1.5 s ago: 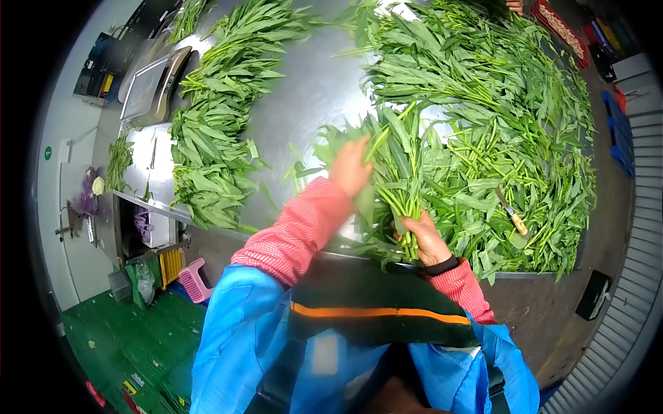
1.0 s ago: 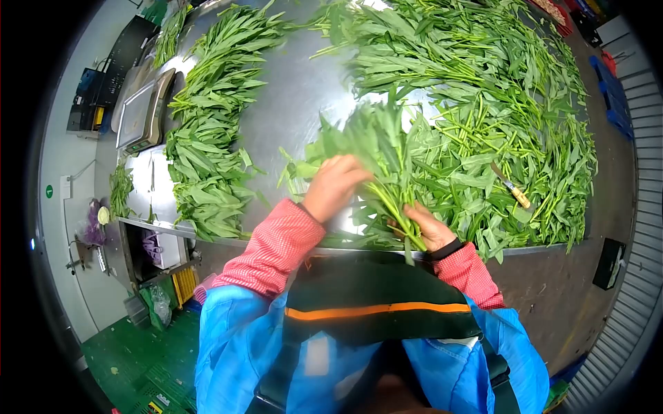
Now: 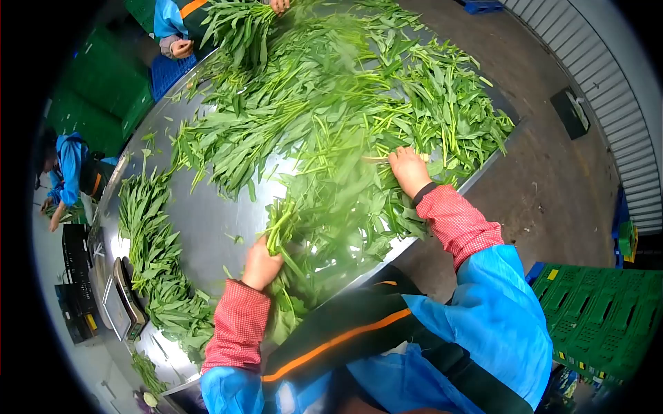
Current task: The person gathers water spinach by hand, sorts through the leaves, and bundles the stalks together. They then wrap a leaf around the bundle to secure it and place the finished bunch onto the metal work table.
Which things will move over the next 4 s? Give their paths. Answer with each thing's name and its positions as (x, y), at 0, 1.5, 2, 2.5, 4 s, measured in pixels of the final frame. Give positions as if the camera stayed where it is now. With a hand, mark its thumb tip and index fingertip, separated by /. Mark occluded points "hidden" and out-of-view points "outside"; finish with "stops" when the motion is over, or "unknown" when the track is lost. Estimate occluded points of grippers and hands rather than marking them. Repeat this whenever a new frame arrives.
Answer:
bunch of water spinach: (282, 264) (245, 257) (247, 248) (244, 261) (244, 264)
small knife with a wooden handle: (396, 158) (316, 214) hidden hidden (361, 185)
left hand: (282, 248)/(277, 234) (276, 236)/(269, 225) (294, 261)/(297, 257) (204, 226)/(211, 213) (265, 279)/(246, 258)
right hand: (398, 163)/(398, 160) (320, 211)/(322, 210) (372, 183)/(374, 178) (277, 219)/(267, 182) (289, 224)/(287, 213)

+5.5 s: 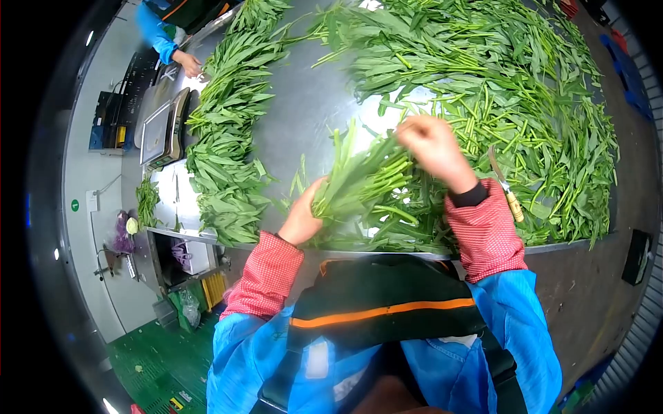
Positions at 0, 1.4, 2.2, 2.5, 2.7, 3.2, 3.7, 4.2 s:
bunch of water spinach: (352, 184) (311, 191) (311, 194) (323, 193) (324, 197) (327, 201) (340, 194) (331, 198)
left hand: (333, 212)/(332, 179) (311, 221)/(323, 206) (316, 222)/(326, 213) (324, 226)/(333, 212) (329, 226)/(334, 222) (328, 230)/(333, 213) (344, 226)/(345, 200) (331, 229)/(332, 207)
right hand: (398, 130)/(396, 135) (382, 150)/(381, 144) (485, 109)/(483, 135) (405, 129)/(400, 119) (383, 168)/(392, 169) (395, 143)/(402, 127) (380, 161)/(382, 161) (440, 121)/(442, 120)

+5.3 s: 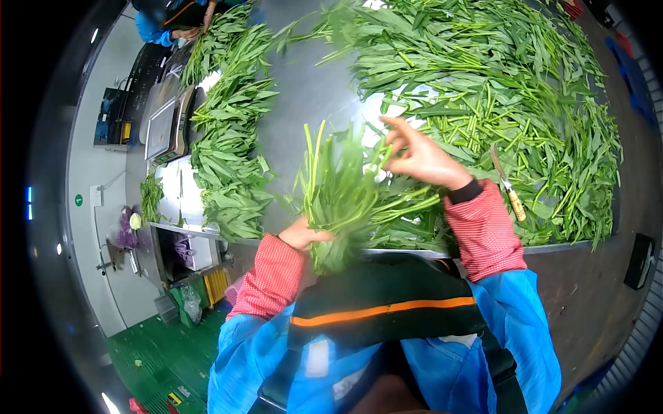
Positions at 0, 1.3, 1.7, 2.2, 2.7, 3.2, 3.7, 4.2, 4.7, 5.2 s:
bunch of water spinach: (340, 197) (321, 193) (320, 190) (333, 189) (347, 186) (353, 191) (367, 192) (377, 197) (425, 184) (398, 185)
left hand: (333, 238)/(341, 212) (320, 218)/(332, 203) (322, 214)/(335, 204) (342, 218)/(340, 197) (357, 226)/(352, 194) (329, 203)/(346, 196) (335, 201)/(346, 194) (362, 200)/(355, 174) (350, 213)/(345, 192) (346, 215)/(345, 183)
right hand: (388, 162)/(381, 131) (402, 138)/(404, 145) (395, 170)/(392, 141) (403, 135)/(408, 123) (374, 130)/(373, 123) (388, 133)/(386, 133) (388, 126)/(390, 127) (393, 130)/(392, 138) (409, 130)/(406, 128) (397, 132)/(397, 127)

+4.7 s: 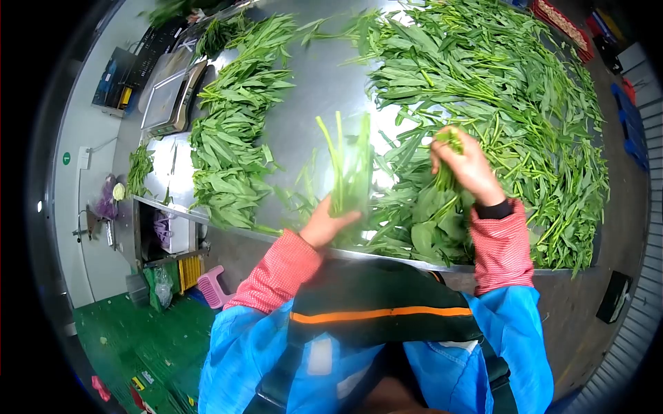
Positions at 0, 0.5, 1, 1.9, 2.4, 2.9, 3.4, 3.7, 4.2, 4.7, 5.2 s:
bunch of water spinach: (437, 197) (414, 194) (420, 201) (418, 166) (365, 124) (349, 172) (358, 176) (355, 179) (356, 180) stops
left hand: (358, 215)/(355, 194) (356, 216)/(358, 185) (359, 214)/(365, 190) (356, 238)/(345, 219) (305, 181)/(364, 191) (348, 194)/(370, 197) (350, 205)/(370, 207) (356, 215)/(371, 212) (365, 211)/(378, 211) (372, 219)/(380, 215) (375, 212)/(385, 212)
right hand: (434, 145)/(430, 143) (427, 145)/(426, 140) (428, 146)/(423, 146) (452, 111)/(453, 104) (369, 138)/(368, 121) (371, 207)/(383, 199) (387, 203)/(396, 214) (368, 205)/(381, 202) (380, 201)/(384, 205) (382, 202)/(388, 205) (391, 206)/(391, 203)

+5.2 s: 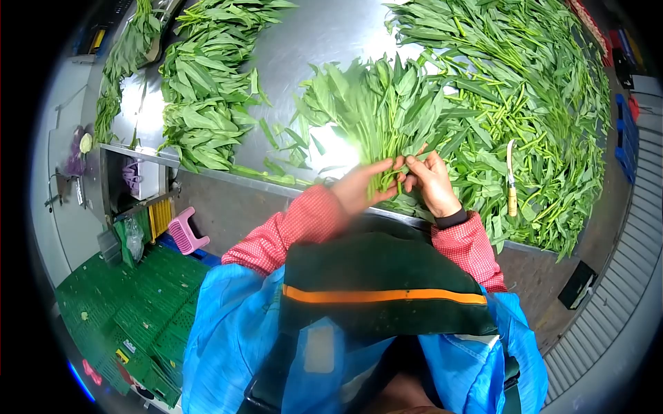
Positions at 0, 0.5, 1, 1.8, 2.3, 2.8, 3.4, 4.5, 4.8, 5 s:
bunch of water spinach: (375, 124) (379, 122) (376, 122) (382, 120) (332, 128) (337, 122) (351, 128) (334, 116) (320, 107) (324, 105)
left hand: (388, 162)/(399, 163) (400, 170)/(404, 157) (387, 162)/(400, 158) (398, 160)/(405, 165) (341, 144)/(343, 139) (344, 133)/(349, 121) (352, 131)/(357, 110) (330, 135)/(329, 123) (320, 133)/(327, 123) (329, 130)/(341, 121)
right hand: (409, 158)/(408, 154) (410, 155)/(410, 157) (406, 151)/(404, 148) (420, 176)/(430, 180) (433, 145)/(434, 139) (458, 130)/(456, 130) (416, 118)/(418, 119) (504, 138)/(494, 152) (440, 138)/(440, 123) (399, 165)/(413, 145)

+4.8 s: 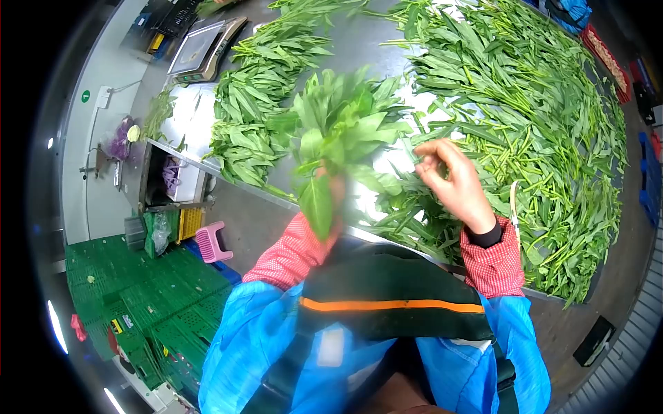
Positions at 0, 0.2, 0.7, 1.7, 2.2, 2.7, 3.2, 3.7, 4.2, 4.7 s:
bunch of water spinach: (340, 143) (341, 140) (350, 142) (336, 158) (322, 150) (336, 166) (326, 148) (328, 150) (329, 150) (331, 137)
left hand: (337, 164)/(344, 157) (343, 161)/(355, 156) (340, 151)/(362, 148) (345, 157)/(359, 155) (347, 158)/(359, 157) (354, 161)/(363, 160) (361, 161)/(366, 159) (369, 164)/(372, 164) (354, 169)/(357, 173) (361, 175)/(364, 168)
right hand: (419, 166)/(422, 155) (385, 187)/(398, 172) (359, 210)/(374, 206) (391, 149)/(403, 118) (438, 165)/(437, 157) (414, 136)/(413, 110) (529, 147)/(511, 172) (386, 158)/(404, 119) (491, 183)/(479, 205) (440, 135)/(442, 130)

